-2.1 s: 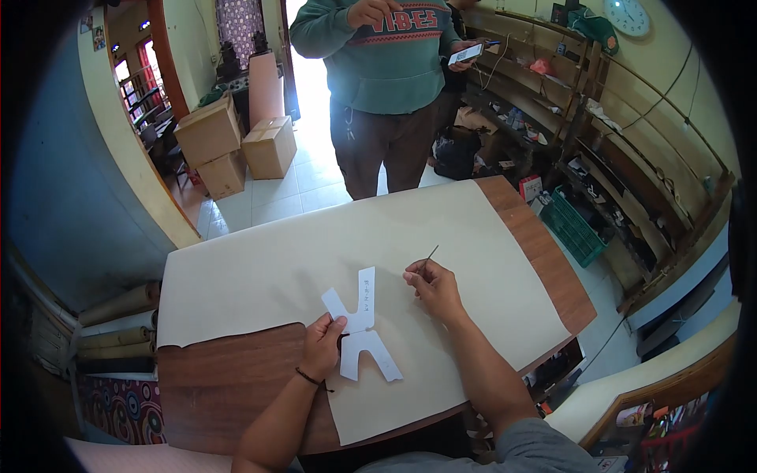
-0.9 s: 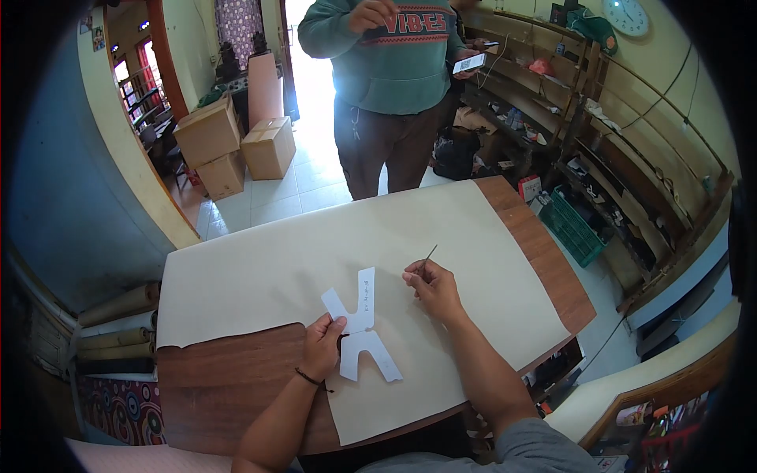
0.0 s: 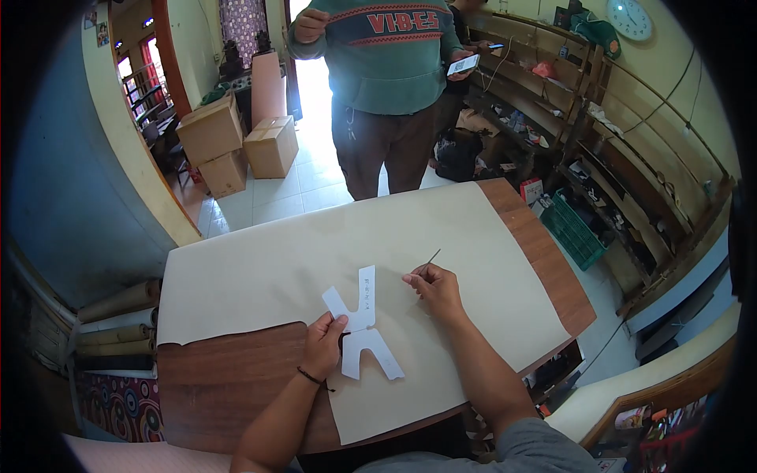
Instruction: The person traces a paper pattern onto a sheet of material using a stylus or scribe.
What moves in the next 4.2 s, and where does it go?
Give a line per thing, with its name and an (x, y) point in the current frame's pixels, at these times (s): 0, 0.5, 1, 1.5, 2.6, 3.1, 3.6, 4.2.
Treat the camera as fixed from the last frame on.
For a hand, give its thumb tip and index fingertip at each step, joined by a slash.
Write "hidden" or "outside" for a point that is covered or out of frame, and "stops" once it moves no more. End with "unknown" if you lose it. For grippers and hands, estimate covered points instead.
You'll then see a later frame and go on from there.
right hand: (406, 276)/(410, 280) (412, 273)/(409, 271) (417, 271)/(409, 272) stops

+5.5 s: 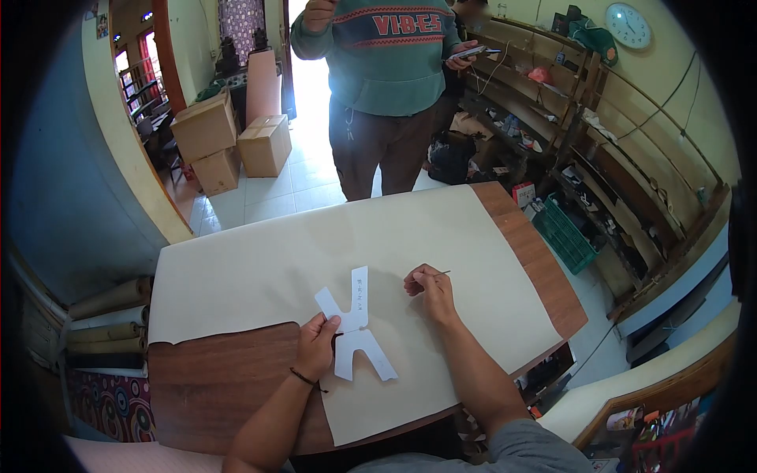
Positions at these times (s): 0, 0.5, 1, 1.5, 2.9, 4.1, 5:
right hand: (417, 273)/(406, 283) (413, 277)/(406, 281) (405, 279)/(401, 275) (406, 280)/(407, 278) (402, 284)/(406, 283) stops

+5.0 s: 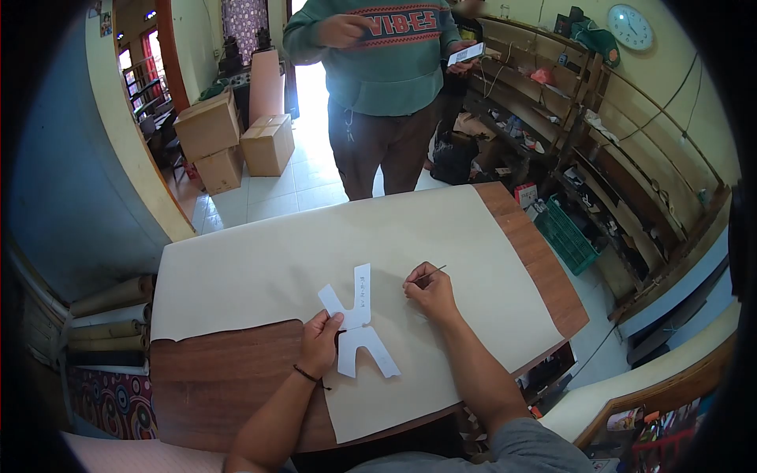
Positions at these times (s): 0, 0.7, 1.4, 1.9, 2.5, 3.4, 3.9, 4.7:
thin metal stylus: (427, 274) (428, 274) (431, 272) (432, 269) (432, 269) (431, 267) (432, 267) (498, 244)
right hand: (404, 283)/(410, 282) (406, 283)/(410, 282) (410, 281)/(411, 281) (413, 280)/(413, 278) (415, 280)/(412, 277) (416, 279)/(413, 277) (416, 279)/(411, 276) (493, 231)/(481, 233)

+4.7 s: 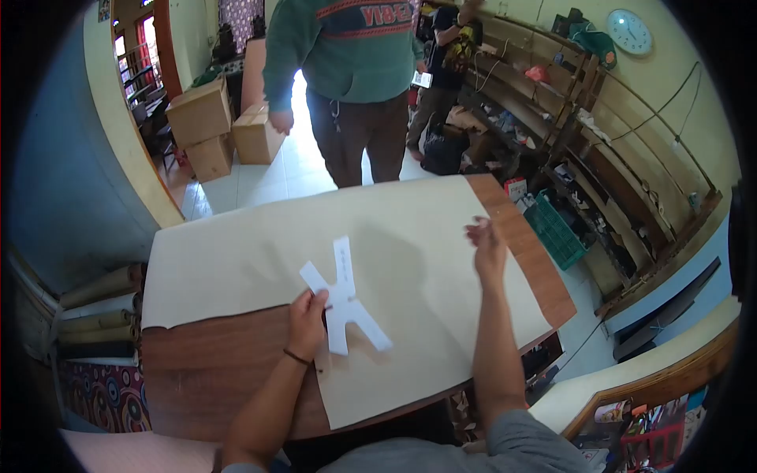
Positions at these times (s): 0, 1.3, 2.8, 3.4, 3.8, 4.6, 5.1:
white X-shaped paper pattern: (342, 303) (312, 280) (312, 280) (312, 280) (312, 280) (312, 280) (384, 332)
large cream sheet of material: (352, 274) (342, 280) (386, 267) (386, 347) (398, 318) (320, 324) (303, 334)
left hand: (323, 288)/(333, 289) (240, 328)/(240, 318) (153, 336)/(146, 318) (186, 468)/(155, 445) (301, 430)/(308, 405) (398, 375)/(392, 355) (408, 386)/(400, 359)
right hand: (483, 220)/(472, 222) (547, 232)/(553, 239) (604, 210)/(618, 230) (663, 241)/(674, 259) (612, 227)/(624, 239) (561, 242)/(563, 239) (475, 258)/(487, 246)

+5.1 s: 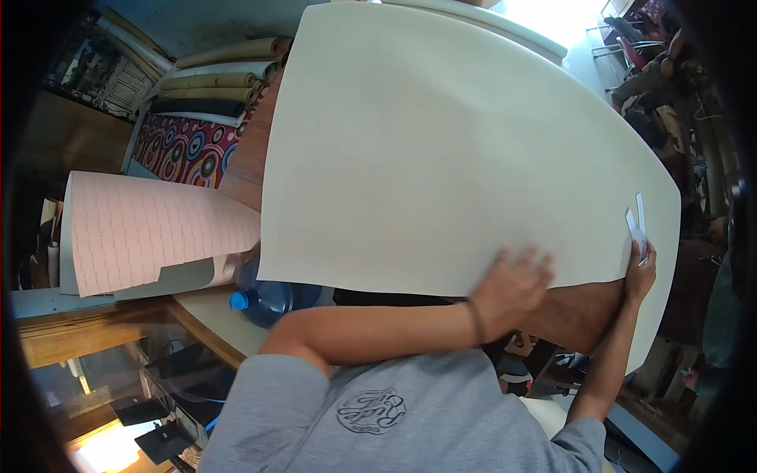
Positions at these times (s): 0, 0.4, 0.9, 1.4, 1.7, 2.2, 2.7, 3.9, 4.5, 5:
white X-shaped paper pattern: (639, 239) (617, 215) (449, 120) (437, 104) (425, 117) (420, 122) (421, 117) (422, 117) (415, 123) (421, 124)
thin metal stylus: hidden hidden (473, 63) (459, 114) (441, 115) (463, 111) (458, 113) (460, 114) stops
large cream sheet of material: (467, 171) (449, 159) (431, 156) (416, 129) stops
left hand: (531, 299)/(546, 268) (424, 313)/(441, 270) (397, 298)/(419, 266) (335, 120)/(338, 106) (392, 121)/(394, 82) (388, 118)/(391, 83) (391, 125)/(391, 86) (390, 116)/(393, 95) (390, 140)/(394, 91) (391, 141)/(395, 92)
right hand: (636, 242)/(647, 242) (637, 256)/(647, 254) (474, 67)/(451, 47) (435, 123)/(444, 98) (416, 123)/(429, 97) (439, 121)/(444, 97) (439, 125)/(437, 102) (436, 130)/(437, 105) (440, 131)/(445, 103) (441, 136)/(444, 103)

